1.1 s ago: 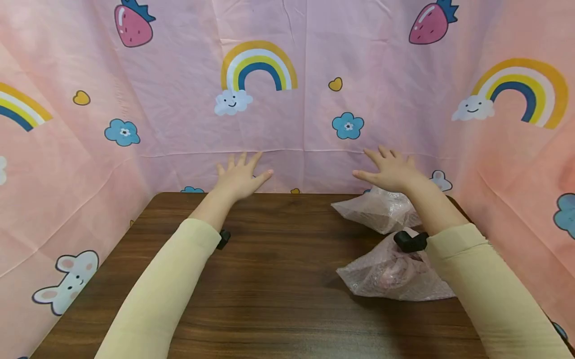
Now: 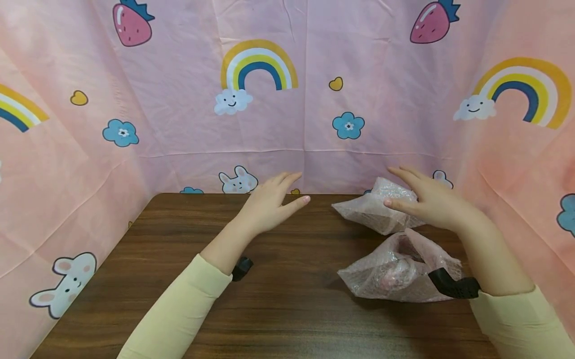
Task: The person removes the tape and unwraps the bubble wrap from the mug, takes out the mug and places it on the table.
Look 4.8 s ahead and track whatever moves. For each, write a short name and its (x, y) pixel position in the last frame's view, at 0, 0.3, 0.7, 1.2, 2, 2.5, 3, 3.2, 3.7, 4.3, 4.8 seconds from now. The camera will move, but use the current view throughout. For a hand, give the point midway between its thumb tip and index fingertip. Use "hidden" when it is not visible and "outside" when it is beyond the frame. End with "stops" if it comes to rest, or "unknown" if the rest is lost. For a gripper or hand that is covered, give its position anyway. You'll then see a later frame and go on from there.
clear bubble wrap sheet: (400, 269) (400, 269) (400, 269) (400, 269) (406, 268) (409, 268) (411, 268) (411, 268) (410, 268) (406, 264) (395, 257)
pink patterned mug: (403, 272) (403, 272) (403, 272) (403, 272) (406, 271) (407, 271) (408, 272) (408, 272) (407, 272) (403, 267) (392, 260)
left hand: (297, 185) (309, 198) (328, 215) (352, 236) (371, 254) (378, 264) (381, 268) (381, 268) (380, 267) (376, 264) (366, 257)
right hand: (376, 185) (386, 197) (397, 213) (406, 227) (409, 243) (413, 251) (415, 252) (414, 253) (412, 251) (408, 249) (399, 241)

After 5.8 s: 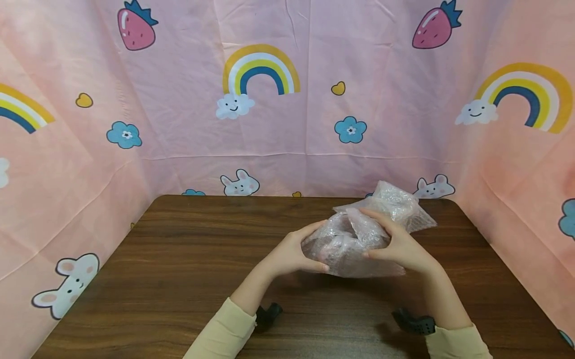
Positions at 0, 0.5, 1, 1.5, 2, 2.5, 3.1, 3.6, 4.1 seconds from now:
clear bubble wrap sheet: (347, 243) (328, 236) (320, 234) stops
pink patterned mug: (344, 245) (325, 238) (317, 235) stops
left hand: (320, 243) (301, 234) (294, 231) (292, 229) (291, 229) (292, 227) (300, 220) stops
right hand: (352, 231) (332, 223) (323, 221) (320, 220) (321, 220) (320, 220) (315, 223) (319, 227) (321, 227)

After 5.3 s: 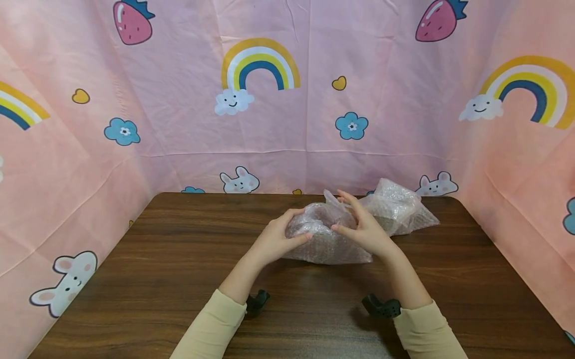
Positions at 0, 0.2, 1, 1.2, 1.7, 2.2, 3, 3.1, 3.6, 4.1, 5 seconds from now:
clear bubble wrap sheet: (322, 233) (322, 233) (321, 230) (321, 229) (319, 230) (318, 229) (317, 230) (317, 230) (315, 228) (314, 227) (310, 223)
left hand: (300, 222) (300, 223) (297, 223) (297, 219) (292, 217) (294, 215) (292, 209) (292, 207) (288, 201) (283, 198) (256, 201)
right hand: (325, 208) (324, 208) (335, 209) (333, 211) (324, 218) (321, 223) stops

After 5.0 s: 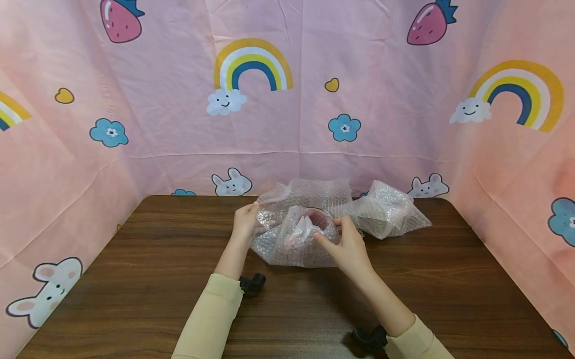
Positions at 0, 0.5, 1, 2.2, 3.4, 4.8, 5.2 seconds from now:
left hand: (249, 203) (245, 206) (245, 216) (242, 206) (285, 211) stops
right hand: (314, 228) (314, 228) (314, 228) (321, 217) (316, 216) stops

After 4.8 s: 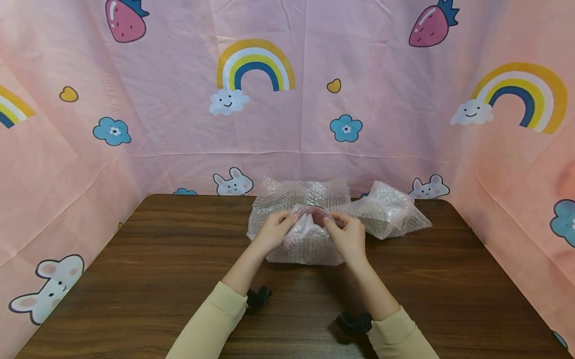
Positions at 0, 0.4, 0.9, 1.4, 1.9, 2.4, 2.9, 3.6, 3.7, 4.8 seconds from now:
clear bubble wrap sheet: (303, 224) (303, 225) (302, 224) (303, 224) (304, 224) (303, 225) (303, 228) (304, 236) (305, 238) (305, 252)
left hand: (289, 214) (288, 212) (285, 210) (275, 206) (269, 211) (262, 218) (258, 222) (259, 231) (258, 230) (254, 258)
right hand: (318, 216) (318, 214) (321, 211) (327, 210) (333, 210) (333, 212) (334, 219) (345, 223) (344, 225) (325, 261)

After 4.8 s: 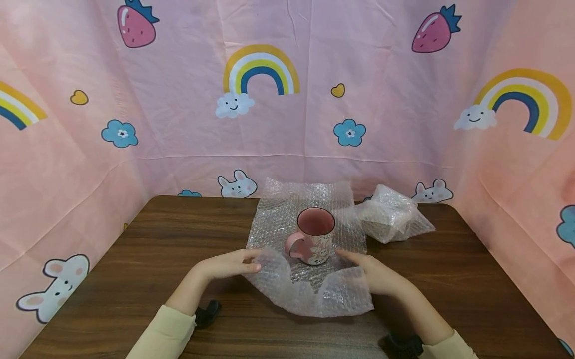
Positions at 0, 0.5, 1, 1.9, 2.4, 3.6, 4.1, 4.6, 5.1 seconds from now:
left hand: (257, 259) (255, 262) (252, 258) (263, 270) (264, 268) (266, 275) unknown
right hand: (328, 264) (330, 272) (329, 275) (331, 277) (331, 272) (330, 271) unknown

